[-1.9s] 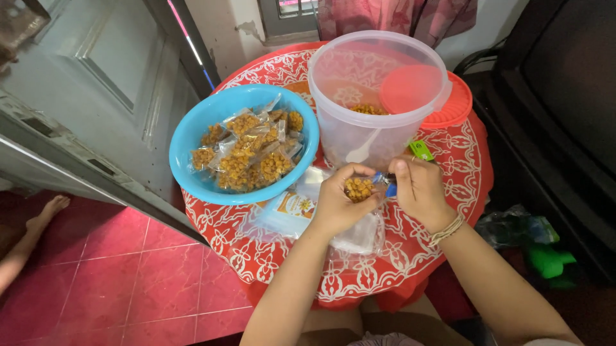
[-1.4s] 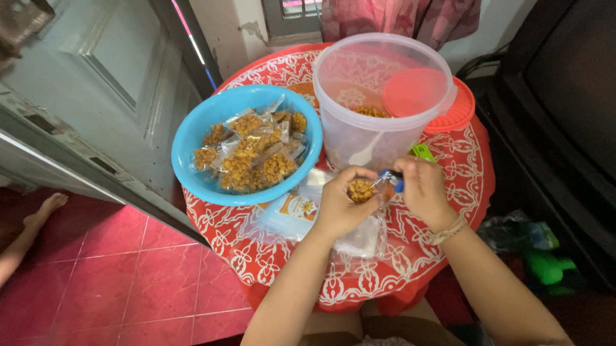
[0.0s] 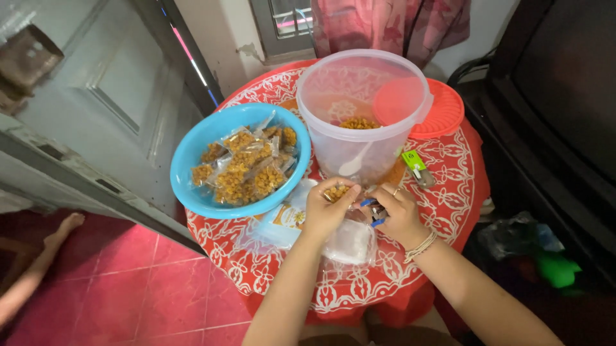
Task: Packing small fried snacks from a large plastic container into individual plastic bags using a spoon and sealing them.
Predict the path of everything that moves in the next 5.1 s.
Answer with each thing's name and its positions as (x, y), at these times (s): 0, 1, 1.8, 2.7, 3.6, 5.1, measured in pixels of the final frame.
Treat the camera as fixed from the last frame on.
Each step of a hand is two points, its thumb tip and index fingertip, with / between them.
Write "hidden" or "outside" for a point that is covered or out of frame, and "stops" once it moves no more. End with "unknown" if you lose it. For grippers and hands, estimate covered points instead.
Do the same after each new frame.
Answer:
filled clear snack packet: (338, 193) (339, 194) (352, 187) (353, 188) (365, 196) (359, 184)
blue and metal stapler: (374, 210) (378, 211) (392, 205) (384, 194) (385, 206) (376, 206)
left hand: (359, 186)/(355, 183) (359, 186)/(355, 182) (367, 199)/(355, 183) (368, 202)/(355, 180) (377, 212)/(370, 182) (367, 183)/(362, 176)
right hand: (365, 198)/(370, 202) (362, 202)/(367, 199) (368, 194)/(370, 196) (399, 179)/(370, 188) (399, 185)/(386, 201) (383, 184)/(378, 193)

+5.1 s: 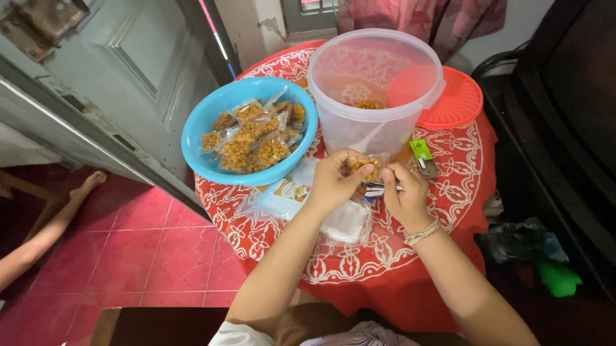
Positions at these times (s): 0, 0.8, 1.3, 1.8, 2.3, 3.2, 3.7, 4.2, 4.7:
filled clear snack packet: (363, 167) (259, 129) (266, 144) stops
small clear plastic bag: hidden hidden hidden (340, 179) (343, 180) (345, 173) (376, 167) (374, 169) (371, 170)
left hand: (370, 166)/(366, 159) (284, 152)/(283, 141) (334, 186)/(351, 174) (325, 179)/(336, 174) (330, 184)/(331, 181) (349, 165)/(357, 160) (373, 165)/(369, 154) (365, 160)/(355, 160) (370, 158)/(369, 156)
right hand: (386, 168)/(380, 178) (378, 172)/(378, 180) (378, 171)/(378, 182) (378, 170)/(378, 182) (378, 169)/(379, 182) (389, 166)/(380, 168) (386, 170)/(384, 178) (392, 161)/(395, 161) (383, 171)/(378, 165)

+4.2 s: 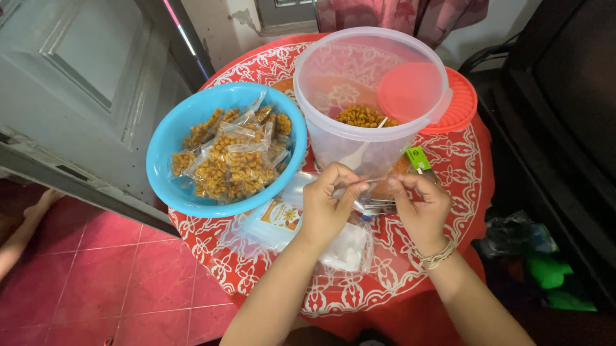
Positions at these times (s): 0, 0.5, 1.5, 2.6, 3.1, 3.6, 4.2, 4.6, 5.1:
small clear plastic bag: (375, 189) (374, 193) (374, 198) (328, 184) (317, 177) (315, 176) (318, 179) (321, 185) (341, 187)
white plastic spoon: (354, 159) (354, 159) (354, 159) (354, 159) (357, 157) (326, 93) (346, 143) (361, 120) (414, 142)
left hand: (365, 181)/(355, 181) (373, 181)/(372, 179) (383, 194)/(378, 183) (323, 164)/(325, 161) (312, 157)/(314, 158) (313, 155)/(313, 158) (317, 161)/(313, 160) (330, 169)/(323, 163) (354, 190)/(342, 175)
right hand: (394, 178)/(397, 178) (387, 193)/(380, 186) (379, 189)/(380, 196) (365, 113)/(357, 108) (360, 120)/(359, 109) (333, 105)/(340, 94) (365, 126)/(363, 131) (382, 109)/(375, 113) (464, 128)/(450, 125)

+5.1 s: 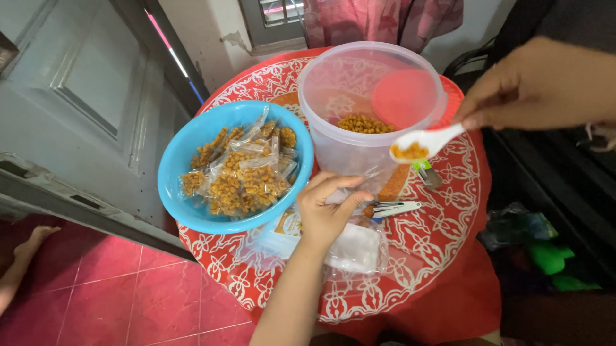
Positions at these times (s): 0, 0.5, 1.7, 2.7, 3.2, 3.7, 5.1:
small clear plastic bag: (360, 191) (363, 199) (345, 187) (351, 188) (359, 191) (364, 181) (353, 177)
white plastic spoon: (425, 142) (414, 179) (364, 145) (397, 112) (402, 166) (380, 167) (379, 122)
left hand: (373, 193)/(360, 180) (382, 207)/(372, 187) (357, 179)/(343, 171) (359, 183)/(348, 173) (371, 194)/(360, 181) (374, 202)/(358, 163) (346, 180)/(350, 155)
right hand: (471, 126)/(457, 124) (440, 156)/(464, 167) (381, 126)/(378, 127) (448, 90)/(434, 93) (451, 130)/(435, 143) (410, 138)/(417, 147) (409, 98)/(397, 103)

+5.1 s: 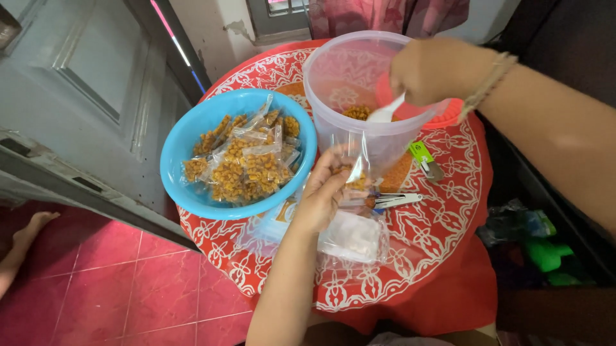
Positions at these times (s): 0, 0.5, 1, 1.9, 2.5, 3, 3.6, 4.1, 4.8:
small clear plastic bag: (356, 168) (354, 168) (359, 169) (369, 183) (379, 188) (377, 188) (369, 179) (371, 175) (366, 185)
white plastic spoon: (384, 113) (382, 148) (376, 106) (404, 96) (404, 160) (395, 162) (399, 89) hidden hidden
left hand: (349, 171)/(353, 146) (353, 171)/(357, 149) (358, 174)/(359, 148) (371, 194)/(375, 172) (375, 205)/(379, 179) (373, 195)/(379, 180) (367, 183)/(370, 167) (367, 183)/(367, 165) (369, 184)/(363, 179)
right hand: (415, 90)/(402, 95) (400, 115)/(390, 130) (421, 76)/(405, 84) (461, 75)/(437, 75) (446, 122)/(431, 132) (434, 123)/(427, 138) (449, 72)/(434, 69) (395, 160)/(407, 163) (375, 168)/(370, 178)

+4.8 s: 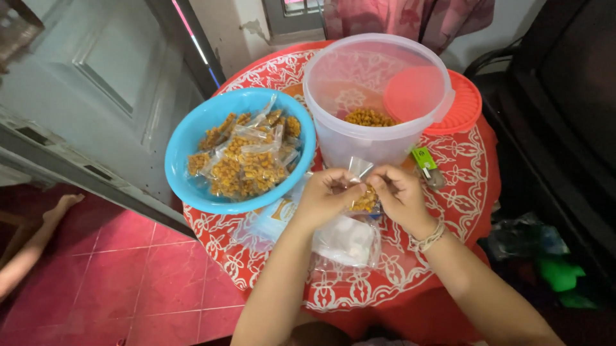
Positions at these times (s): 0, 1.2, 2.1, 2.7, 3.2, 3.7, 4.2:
small clear plastic bag: (362, 189) (374, 190) (368, 195) (371, 202) (367, 205) (362, 196) (364, 197)
left hand: (365, 188)/(360, 183) (367, 165)/(351, 171) (360, 178)/(358, 173) (362, 179)/(364, 162) (363, 180)/(366, 174) (359, 178)/(358, 163) (358, 174)/(358, 167)
right hand: (371, 173)/(366, 182) (377, 172)/(379, 185) (379, 171)/(379, 168) (383, 178)/(383, 168) (382, 182)/(384, 179) (373, 181)/(375, 172) (376, 177)/(378, 171)

